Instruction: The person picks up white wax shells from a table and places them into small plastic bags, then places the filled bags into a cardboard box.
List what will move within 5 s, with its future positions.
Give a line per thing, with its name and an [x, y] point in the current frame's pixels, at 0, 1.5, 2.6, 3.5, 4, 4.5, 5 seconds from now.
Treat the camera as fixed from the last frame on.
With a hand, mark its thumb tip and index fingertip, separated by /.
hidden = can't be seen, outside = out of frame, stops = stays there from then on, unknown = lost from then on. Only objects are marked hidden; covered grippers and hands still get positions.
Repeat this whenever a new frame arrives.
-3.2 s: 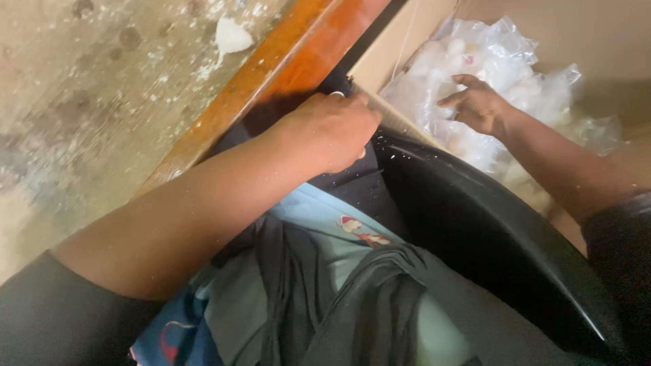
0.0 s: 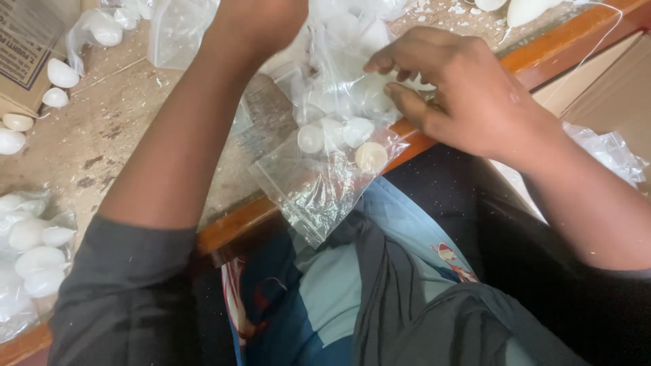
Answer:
clear bag with a cream wax shell: [325, 183] [325, 183] [325, 183] [619, 253] [591, 297] hidden hidden
clear bag with white wax shells: hidden hidden hidden hidden hidden [389, 10] [376, 8]

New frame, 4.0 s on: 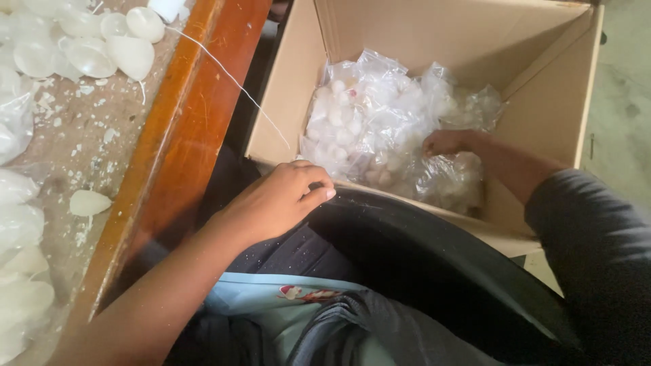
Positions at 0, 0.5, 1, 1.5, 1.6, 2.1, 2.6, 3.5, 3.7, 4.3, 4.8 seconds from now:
clear bag with white wax shells: hidden outside outside [113, 243] [207, 235] [400, 149] [391, 159] hidden hidden hidden hidden
clear bag with white wax shells: hidden hidden hidden hidden hidden outside outside outside outside [173, 244] [382, 135]
left hand: [334, 192]/[331, 187] [163, 105]/[182, 82] outside [135, 117]/[136, 105] [207, 128]/[196, 123] [248, 159]/[254, 147] [239, 144]/[247, 136] [2, 154]/outside outside [115, 152]/[135, 147] [195, 174]/[188, 141]
right hand: [430, 158]/[428, 159] [369, 126]/[359, 116] [196, 200]/[171, 182] [257, 226]/[194, 76] [294, 209]/[244, 131] [417, 140]/[407, 137] [408, 155]/[400, 141] [316, 190]/[311, 177] [274, 206]/[246, 191] [282, 222]/[222, 147] [390, 133]/[386, 106]

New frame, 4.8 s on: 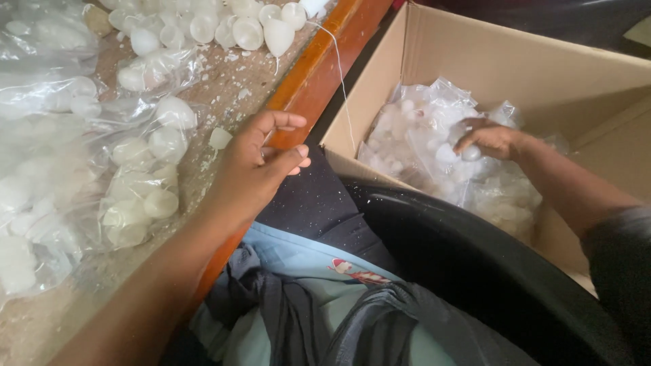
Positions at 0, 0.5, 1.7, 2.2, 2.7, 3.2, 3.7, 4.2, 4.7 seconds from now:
clear bag with white wax shells: [448, 155] [467, 169] hidden hidden hidden hidden hidden hidden hidden
clear bag with white wax shells: [158, 71] [158, 71] [218, 79] [312, 95] [495, 142] hidden hidden hidden hidden
clear bag with white wax shells: [163, 127] [163, 127] [163, 127] [163, 127] [163, 127] [194, 119] [215, 79] [397, 108] [527, 139]
left hand: [304, 151]/[300, 123] [291, 147]/[293, 124] [179, 47]/[192, 42] [260, 88]/[252, 56] [215, 138]/[190, 125] [185, 138]/[170, 97] [196, 65]/[203, 56] [359, 135]/[380, 106] [335, 144]/[348, 115]
right hand: [455, 154]/[453, 129] [489, 175]/[489, 152] [320, 166]/[290, 103] [344, 107]/[334, 104] [507, 145]/[510, 144] [438, 137]/[429, 122] [304, 114]/[285, 60] [411, 111]/[393, 111] [535, 148]/[533, 146]

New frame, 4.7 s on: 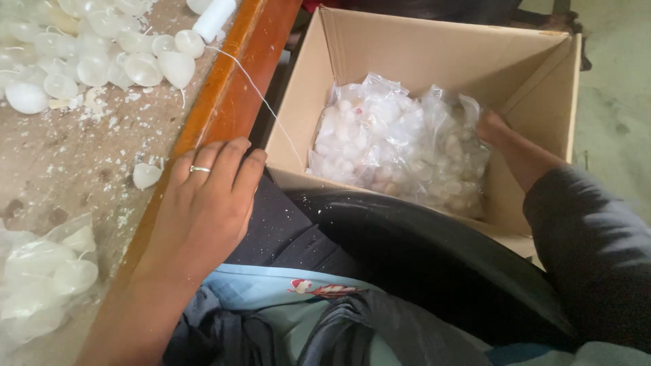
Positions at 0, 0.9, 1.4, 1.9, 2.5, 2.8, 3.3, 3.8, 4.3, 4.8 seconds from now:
clear bag with white wax shells: [46, 280] [18, 262] [91, 186] [392, 76] [472, 121] hidden hidden hidden hidden hidden
clear bag with white wax shells: outside outside outside outside outside outside outside [43, 144] [47, 170] outside
left hand: [249, 181]/[256, 149] [85, 207]/[74, 195] [198, 128]/[171, 102] [303, 165]/[301, 136] [307, 166]/[307, 154] [195, 149]/[194, 128] outside [135, 170]/[119, 122] [43, 153]/[35, 142] [65, 160]/outside
right hand: [475, 126]/[474, 125] [311, 149]/[289, 133] [259, 190]/[217, 132] [397, 66]/[392, 67] [473, 108]/[485, 102] [379, 90]/[373, 86] [289, 205]/[269, 203] [265, 112]/outside [165, 159]/[49, 92] [60, 29]/[93, 17]

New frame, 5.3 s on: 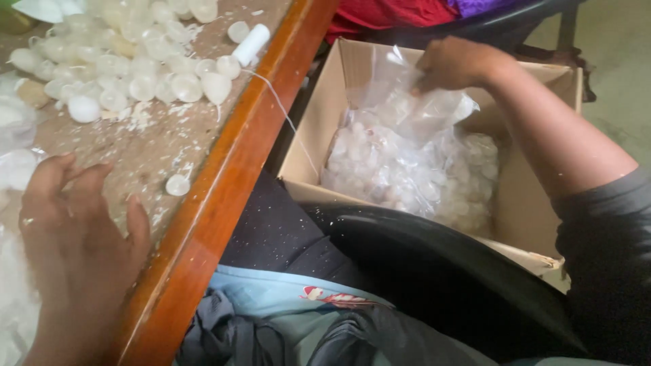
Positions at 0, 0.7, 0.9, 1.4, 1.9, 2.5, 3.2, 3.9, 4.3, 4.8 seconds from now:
clear bag with white wax shells: [417, 97] [461, 154] hidden hidden hidden hidden hidden hidden hidden hidden
clear bag with white wax shells: hidden hidden hidden outside [66, 218] [82, 171] [469, 181] hidden hidden hidden
left hand: [130, 205]/[100, 176] [123, 200]/[91, 168] [20, 223]/outside outside [93, 190]/[79, 160] [27, 193]/[24, 180] [131, 235]/[138, 231] [5, 262]/outside [40, 307]/outside [141, 270]/[80, 250]
right hand: [417, 93]/[426, 79] [448, 156]/[451, 154] [324, 141]/[314, 123] [117, 185]/[100, 175] [141, 185]/[99, 157] [153, 136]/[144, 131] [469, 152]/[462, 142] [303, 155]/[288, 137] [216, 266]/[174, 229] [114, 296]/[25, 218]

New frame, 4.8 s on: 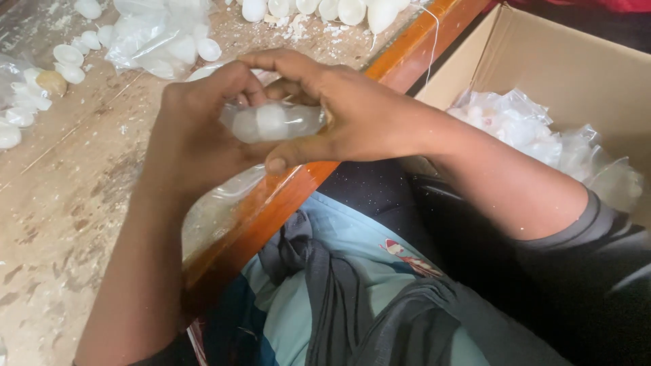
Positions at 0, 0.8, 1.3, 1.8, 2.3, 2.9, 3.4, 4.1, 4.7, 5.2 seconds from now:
clear bag with stacked wax shells: [267, 124] [581, 241] hidden hidden hidden hidden hidden hidden hidden hidden
clear bag with white wax shells: [209, 73] [209, 73] [209, 73] [211, 92] [383, 63] [518, 200] hidden hidden hidden hidden
clear bag with white wax shells: [158, 41] [158, 41] [158, 41] [158, 41] [158, 41] [158, 41] [162, 28] [256, 16] [477, 76] [501, 160]
left hand: [288, 149]/[253, 111] [261, 142]/[255, 123] [288, 123]/[286, 103] [169, 102]/[165, 88] [242, 93]/[238, 82] [250, 107]/[245, 100] [184, 72]/[161, 41] outside [440, 86]/[447, 58] [440, 86]/[448, 52]
right hand: [280, 156]/[244, 58] [577, 211]/[571, 202] [471, 106]/[464, 90] [248, 70]/[218, 48] [368, 8]/[366, 4] [534, 187]/[533, 187] [467, 91]/[450, 45] [352, 32]/outside [496, 74]/[465, 43] [510, 153]/[501, 141]

